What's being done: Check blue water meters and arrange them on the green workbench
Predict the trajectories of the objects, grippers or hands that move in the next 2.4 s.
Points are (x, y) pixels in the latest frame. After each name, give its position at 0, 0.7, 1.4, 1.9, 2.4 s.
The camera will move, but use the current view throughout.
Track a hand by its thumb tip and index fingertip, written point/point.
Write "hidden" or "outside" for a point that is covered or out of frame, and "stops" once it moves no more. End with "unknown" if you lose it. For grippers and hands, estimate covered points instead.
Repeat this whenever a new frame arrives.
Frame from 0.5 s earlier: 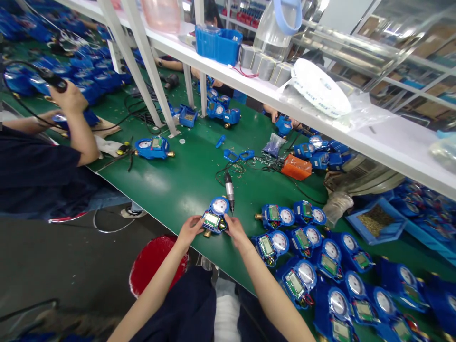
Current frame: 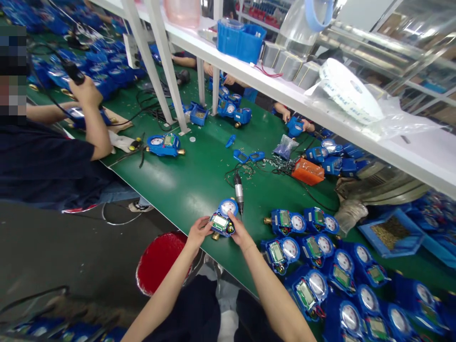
blue water meter: (224, 219) (223, 298) outside hidden hidden
left hand: (213, 221)/(211, 218) (203, 335)/(192, 298) unknown
right hand: (229, 213)/(226, 213) (231, 286)/(222, 267) outside unknown

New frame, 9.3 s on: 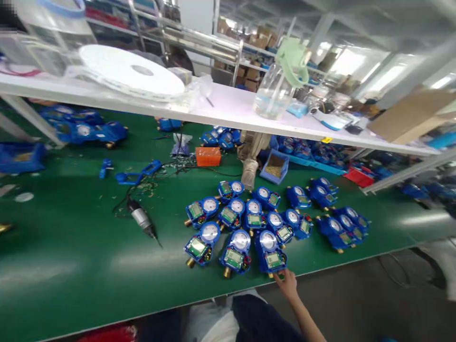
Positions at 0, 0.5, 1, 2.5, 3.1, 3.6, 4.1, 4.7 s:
blue water meter: (298, 197) (298, 197) (298, 197) (298, 197) (298, 197) (298, 197) (301, 197) (306, 191)
right hand: (274, 268)/(279, 268) (275, 269)/(279, 273) (281, 268)/(282, 272) (263, 202)/(260, 189) (258, 193)/(261, 183) (307, 196)/(307, 193) (304, 191)/(301, 197) (310, 189)/(306, 191)

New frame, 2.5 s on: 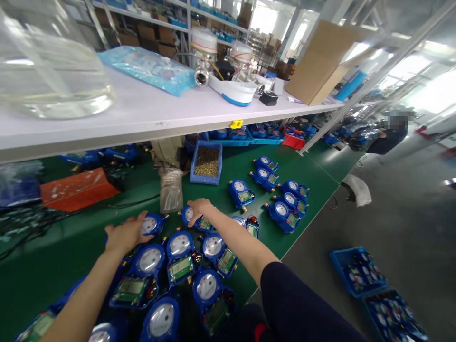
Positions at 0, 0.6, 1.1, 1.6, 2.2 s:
blue water meter: (241, 194) (241, 194) (241, 194) (243, 192) (245, 184)
left hand: (154, 230)/(148, 210) (145, 230)/(141, 213) outside unknown
right hand: (192, 228)/(189, 204) (181, 219)/(187, 198) (242, 197)/(242, 192) (244, 184)/(243, 191) (247, 182)/(245, 184)

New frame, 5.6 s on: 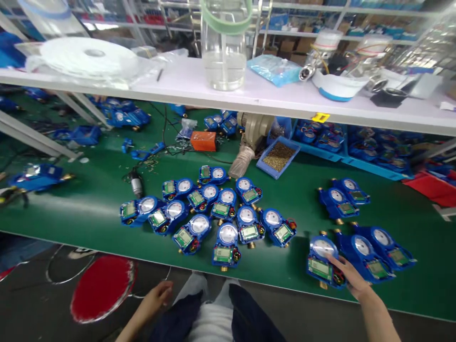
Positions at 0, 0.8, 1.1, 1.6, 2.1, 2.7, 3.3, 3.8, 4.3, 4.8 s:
blue water meter: (324, 261) (77, 280) (92, 282) (125, 263) (128, 262) (136, 262) (136, 264) (147, 259) (148, 257) (151, 256)
left hand: (179, 285)/(176, 285) (88, 263)/(106, 258) (97, 249)/(114, 249) (128, 248)/(141, 248) (140, 246)/(152, 249) (147, 245)/(156, 248) (146, 245)/(155, 248) (156, 242)/(162, 245) stops
right hand: (327, 253)/(327, 252) (118, 265)/(134, 256) (123, 272)/(132, 264) (142, 260)/(154, 253) (143, 258)/(152, 253) (193, 255)/(191, 255) (187, 252)/(193, 252) (197, 254)/(202, 252) (194, 263)/(194, 261) (161, 261)/(156, 264)

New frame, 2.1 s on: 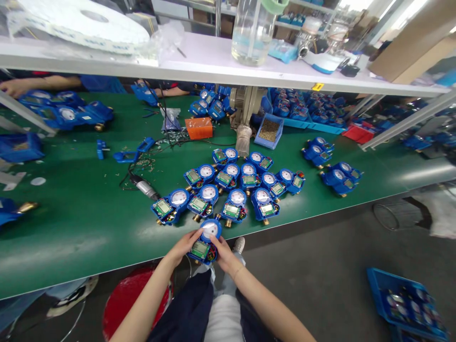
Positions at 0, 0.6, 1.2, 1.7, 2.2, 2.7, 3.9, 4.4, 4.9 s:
blue water meter: (205, 241) (208, 241) (210, 241) (213, 236) (214, 235) (213, 235) hidden hidden (216, 228)
blue water meter: (224, 155) (224, 155) (224, 155) (224, 155) (224, 155) (224, 155) (226, 156) (213, 155) (186, 152)
left hand: (203, 228)/(206, 231) (207, 227)/(208, 230) (208, 226)/(209, 230) (212, 223)/(211, 226) (211, 221)/(211, 223) (210, 221)/(211, 223) (231, 145)/(227, 148) (224, 147)/(219, 151) (196, 140)/(192, 144)
right hand: (212, 235)/(211, 233) (251, 217)/(243, 221) (244, 217)/(244, 219) (250, 217)/(248, 217) (250, 224)/(244, 226) (216, 239)/(212, 243) unknown

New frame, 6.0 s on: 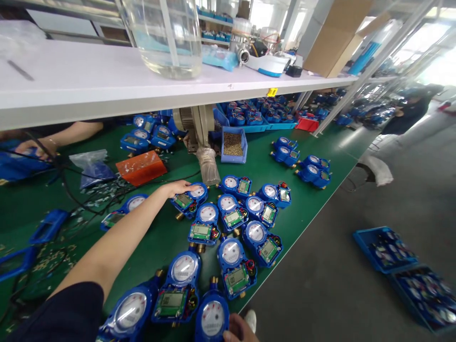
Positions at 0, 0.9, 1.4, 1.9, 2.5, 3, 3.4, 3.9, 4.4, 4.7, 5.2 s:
blue water meter: (128, 316) (119, 328) (161, 247) (164, 242) (164, 242) (164, 242) (164, 242) (164, 242) (163, 241) (143, 263) (85, 328)
blue water meter: (212, 321) (212, 338) (212, 341) (210, 339) (209, 335) (205, 326) (209, 323) stops
left hand: (199, 187)/(197, 192) (125, 310)/(139, 295) (166, 235)/(169, 236) (136, 245)/(139, 238) (155, 279)/(171, 278) (139, 299)/(154, 292) (87, 305)/(106, 298) (133, 242)/(142, 241) (165, 227)/(167, 232) (146, 244)/(152, 247) (90, 297)/(107, 292)
right hand: (228, 335)/(223, 324) (223, 332)/(216, 326) (223, 332)/(217, 323) (225, 334)/(219, 327) (224, 332)/(218, 331) (234, 320)/(225, 326) (240, 341)/outside outside outside (165, 341)/outside (89, 322)/(98, 315)

